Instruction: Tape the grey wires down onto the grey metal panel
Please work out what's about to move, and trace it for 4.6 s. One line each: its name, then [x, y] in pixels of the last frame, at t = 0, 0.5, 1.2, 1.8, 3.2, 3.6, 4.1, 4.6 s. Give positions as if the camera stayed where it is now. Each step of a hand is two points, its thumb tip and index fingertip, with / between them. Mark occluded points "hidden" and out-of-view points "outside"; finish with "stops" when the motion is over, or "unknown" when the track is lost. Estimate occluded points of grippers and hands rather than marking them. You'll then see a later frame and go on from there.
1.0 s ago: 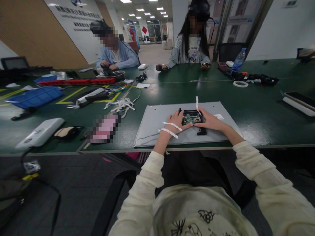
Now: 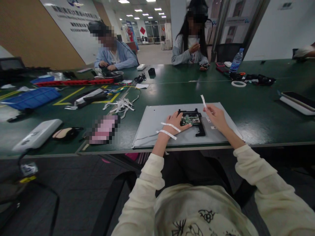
white tape strip: [204, 103] [203, 106] [200, 122] [203, 126] [199, 126] stops
white tape strip: [168, 134] [167, 134] [166, 138] [176, 143] [178, 148] stops
white tape strip: [171, 126] [170, 126] [170, 128] [178, 131] [180, 136] [182, 138] stops
left hand: [191, 125]/[183, 113] [190, 125]/[182, 113] [189, 121]/[184, 112] [194, 118]/[194, 118] [190, 126]/[191, 124] [193, 126]/[192, 122] [192, 127]/[192, 122] [192, 128]/[193, 125]
right hand: [206, 109]/[203, 110] [206, 110]/[205, 114] [208, 115]/[206, 126] [211, 114]/[201, 131] [203, 124]/[207, 129] [203, 125]/[206, 130] stops

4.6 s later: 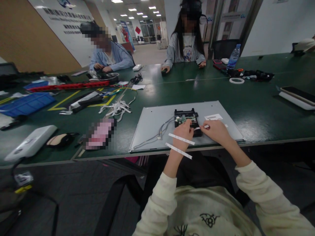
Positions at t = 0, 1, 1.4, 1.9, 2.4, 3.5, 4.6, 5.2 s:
white tape strip: [179, 151] [179, 151] [179, 152] [179, 153] [178, 155] [194, 112] [193, 116] [193, 115]
white tape strip: [182, 139] [181, 139] [180, 139] [179, 140] [179, 141] [173, 135] [179, 118] [179, 119]
left hand: [191, 129]/[191, 125] [191, 129]/[191, 125] [189, 130]/[188, 127] [187, 130]/[187, 128] [187, 130]/[186, 128] [181, 120]/[183, 119] [185, 115]/[187, 109] [185, 115]/[186, 110]
right hand: [201, 127]/[204, 129] [201, 127]/[205, 129] [205, 126]/[209, 128] [194, 142]/[194, 143] [188, 159]/[190, 167] [195, 113]/[195, 117] [198, 118]/[201, 121] [200, 119]/[199, 118]

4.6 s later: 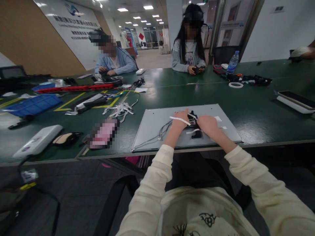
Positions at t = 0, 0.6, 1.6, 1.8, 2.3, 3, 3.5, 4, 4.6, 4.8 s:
white tape strip: [180, 119] [179, 120] [182, 115] [184, 115] [171, 120] [168, 129] [166, 130] stops
left hand: [185, 117]/[187, 111] [185, 117]/[187, 112] [188, 117]/[189, 114] [186, 114]/[188, 106] [165, 108]/[167, 107] [164, 121]/[168, 121] [162, 123]/[165, 124] [163, 123]/[166, 123] [163, 124]/[164, 118] [162, 123]/[163, 117]
right hand: [198, 120]/[201, 123] [199, 120]/[199, 119] [192, 118]/[191, 116] [194, 119]/[193, 117] [178, 129]/[175, 125] [170, 137]/[168, 130] [170, 136]/[167, 133] [169, 137]/[167, 135] [169, 138]/[168, 137] [170, 139]/[168, 138]

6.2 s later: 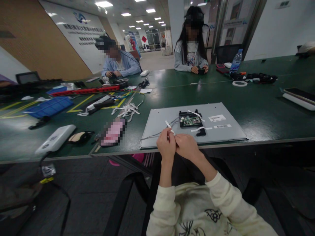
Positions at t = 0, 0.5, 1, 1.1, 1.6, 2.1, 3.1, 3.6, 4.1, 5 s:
grey metal panel: [190, 125] [190, 125] [190, 125] [190, 123] [193, 114] [208, 104] [222, 103] [231, 105] [233, 108] [239, 115]
circuit board in black bracket with grey wires: [191, 121] [191, 121] [191, 121] [191, 119] [194, 111] [205, 100] [220, 100] [228, 103] [230, 105] [235, 110]
white tape strip: [170, 127] [171, 126] [206, 108] stops
left hand: [169, 133]/[172, 130] [169, 134]/[171, 131] [175, 138]/[176, 131] [176, 138]/[176, 130] [177, 139]/[179, 131] [177, 141]/[179, 133] [177, 142]/[179, 136] [177, 142]/[180, 137] stops
right hand: [176, 142]/[174, 142] [176, 145]/[172, 142] [181, 146]/[174, 133] [181, 145]/[175, 133] [182, 130]/[177, 122] [189, 108]/[189, 103] [233, 109]/[234, 102] [243, 116]/[244, 111] unknown

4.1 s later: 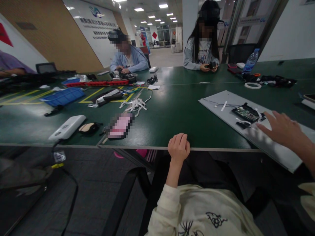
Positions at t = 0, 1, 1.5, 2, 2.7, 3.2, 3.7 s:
grey metal panel: [245, 111] [251, 119] [253, 119] [264, 119] [266, 119] stops
circuit board in black bracket with grey wires: [242, 107] [247, 113] [250, 113] [260, 114] [262, 115] stops

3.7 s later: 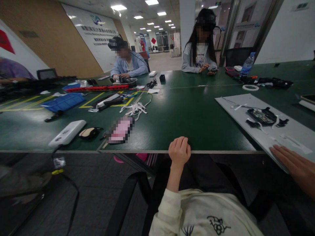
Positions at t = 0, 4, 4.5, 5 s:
grey metal panel: [267, 121] [254, 99] stops
white tape strip: [261, 127] [261, 127] [261, 127] [223, 124]

